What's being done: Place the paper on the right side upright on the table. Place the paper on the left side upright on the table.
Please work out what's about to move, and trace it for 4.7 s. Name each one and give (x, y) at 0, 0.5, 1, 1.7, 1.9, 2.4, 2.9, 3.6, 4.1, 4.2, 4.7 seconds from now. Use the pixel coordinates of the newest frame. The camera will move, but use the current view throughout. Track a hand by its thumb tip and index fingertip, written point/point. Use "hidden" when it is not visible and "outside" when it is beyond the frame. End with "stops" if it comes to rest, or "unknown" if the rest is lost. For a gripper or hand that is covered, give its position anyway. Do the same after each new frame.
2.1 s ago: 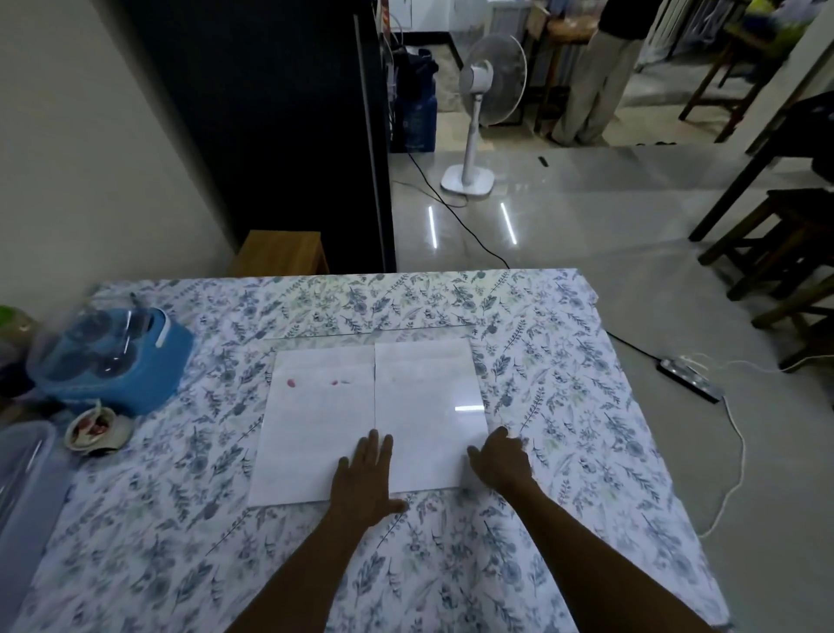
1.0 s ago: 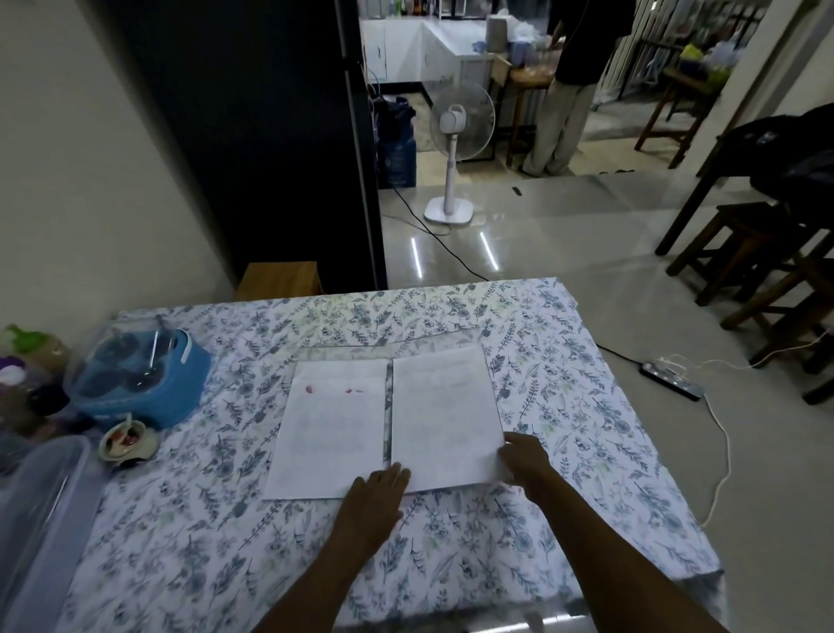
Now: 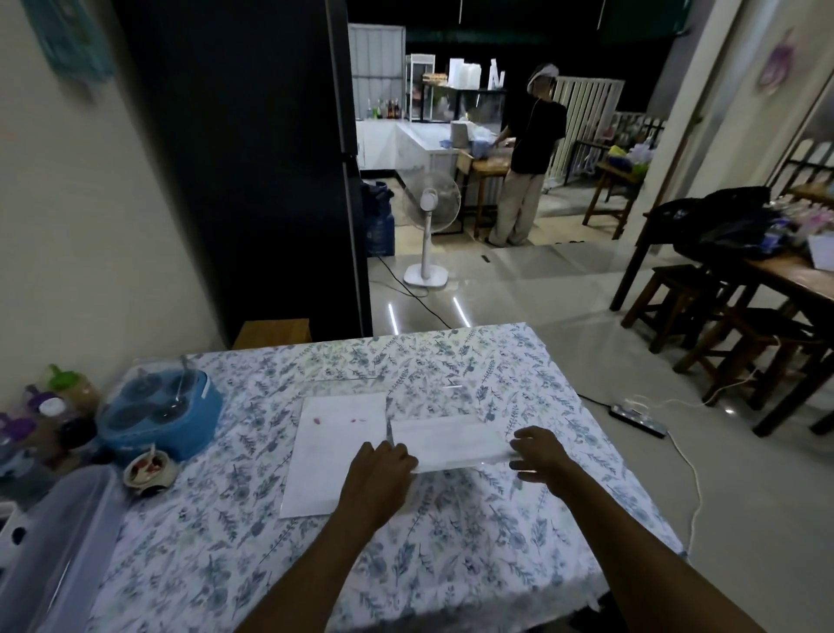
Thai food menu in clear stand: (450, 440) (471, 410) (442, 368) (433, 352) (431, 353) (434, 362) stops
Chinese food menu in clear stand: (334, 449) (334, 449) (334, 449) (334, 449) (334, 449) (334, 449) (334, 449) (314, 450) (299, 422) (301, 416) (296, 401)
left hand: (398, 490)/(401, 482) (407, 426)/(407, 426) (400, 338)/(394, 338) (398, 359)/(391, 367) (401, 384)/(391, 382) (398, 413)/(392, 417) (329, 463)/(317, 447) (264, 480)/(257, 461) (249, 428)/(241, 419) (246, 421)/(239, 411) (233, 391)/(236, 386)
right hand: (516, 445)/(513, 441) (533, 404)/(520, 398) (490, 330)/(489, 337) (470, 340)/(471, 350) (467, 354)/(471, 365) (466, 384)/(473, 398) (423, 444)/(426, 451) (368, 481)/(353, 463) (361, 434)/(349, 418) (356, 418)/(349, 410) (346, 388)/(345, 389)

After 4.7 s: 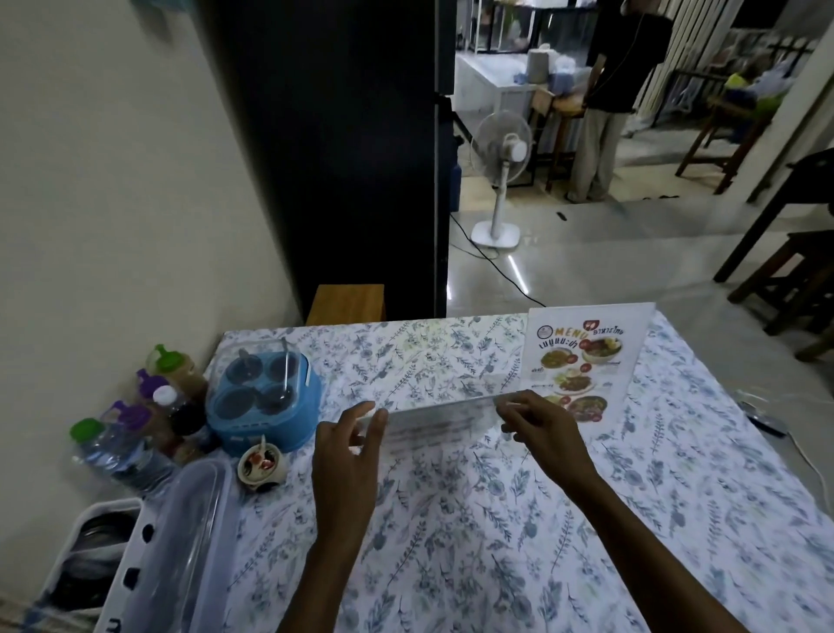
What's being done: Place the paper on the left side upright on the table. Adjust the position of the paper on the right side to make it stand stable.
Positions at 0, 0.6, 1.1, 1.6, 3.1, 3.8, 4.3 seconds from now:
Thai food menu in clear stand: (582, 369) (582, 369) (582, 369) (582, 369) (582, 369) (567, 373) (562, 379)
Chinese food menu in clear stand: (440, 420) (420, 406) (415, 392) stops
left hand: (380, 415)/(377, 404) (368, 369)/(370, 384) (366, 354)/(361, 371) (367, 359)/(362, 369) (526, 422)/(515, 413) (545, 416)/(515, 399) (533, 427)/(517, 429)
right hand: (502, 408)/(498, 408) (483, 371)/(481, 369) (471, 354)/(471, 356) (470, 357)/(470, 359) (628, 455)/(624, 458) (619, 427)/(622, 415) (607, 428)/(610, 429)

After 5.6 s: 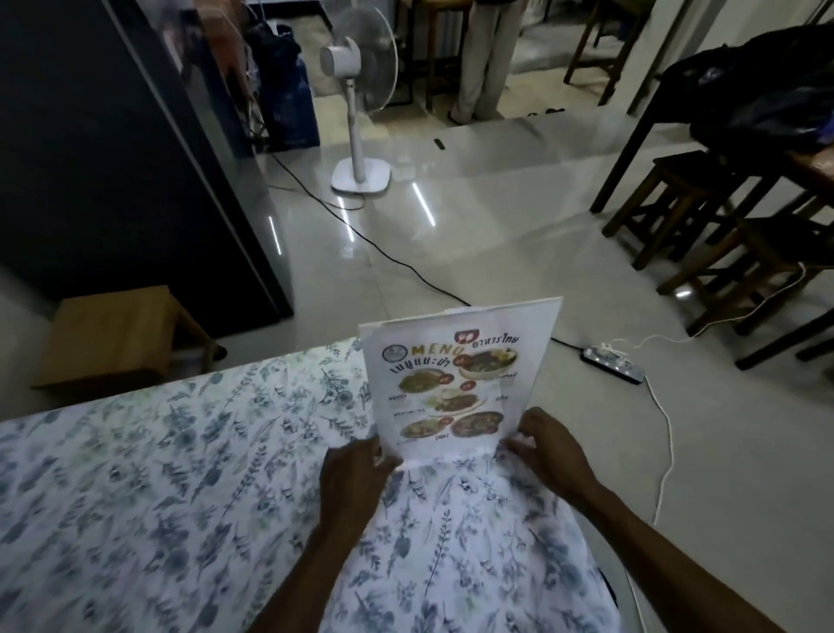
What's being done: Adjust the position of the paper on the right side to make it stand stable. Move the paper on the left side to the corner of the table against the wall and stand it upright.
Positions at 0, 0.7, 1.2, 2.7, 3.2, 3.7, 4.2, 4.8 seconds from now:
Thai food menu in clear stand: (456, 386) (435, 283) (431, 278) (406, 315) (406, 315) (406, 315) (406, 315) hidden
left hand: (403, 451)/(387, 442) (406, 358)/(387, 358) (402, 355)/(385, 356) (300, 605)/(274, 553) outside outside outside outside
right hand: (505, 440)/(515, 441) (484, 342)/(486, 335) (478, 344)/(484, 333) (358, 583)/(384, 521) outside outside (85, 631)/(107, 598) outside

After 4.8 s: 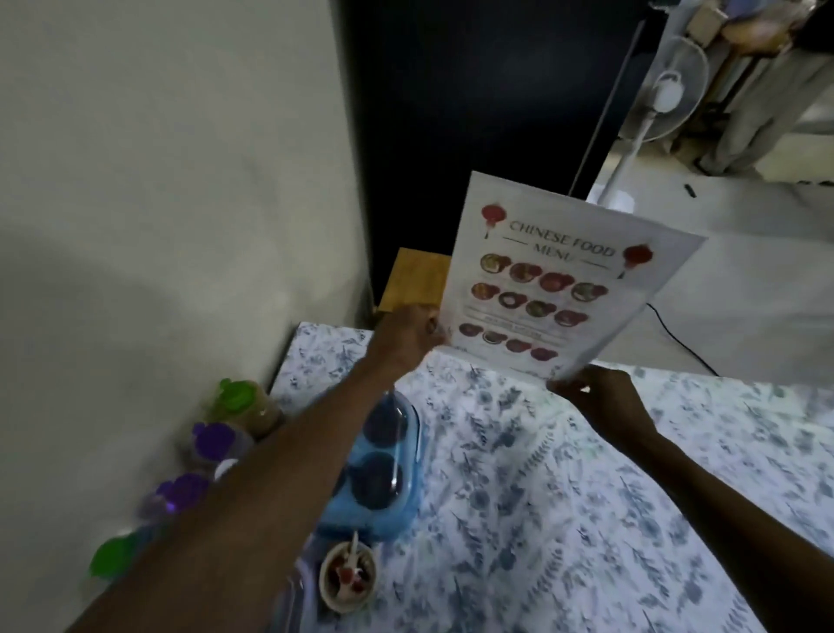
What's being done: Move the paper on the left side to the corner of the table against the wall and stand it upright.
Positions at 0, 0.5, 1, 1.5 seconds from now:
Chinese food menu in clear stand: (541, 285) (365, 283) (334, 284) (318, 280)
left hand: (440, 335)/(422, 339) (320, 341)/(310, 337) (286, 333)/(281, 335) (287, 344)/(278, 337)
right hand: (544, 386)/(550, 383) (410, 363)/(414, 359) (384, 357)/(392, 355) (368, 353)/(378, 354)

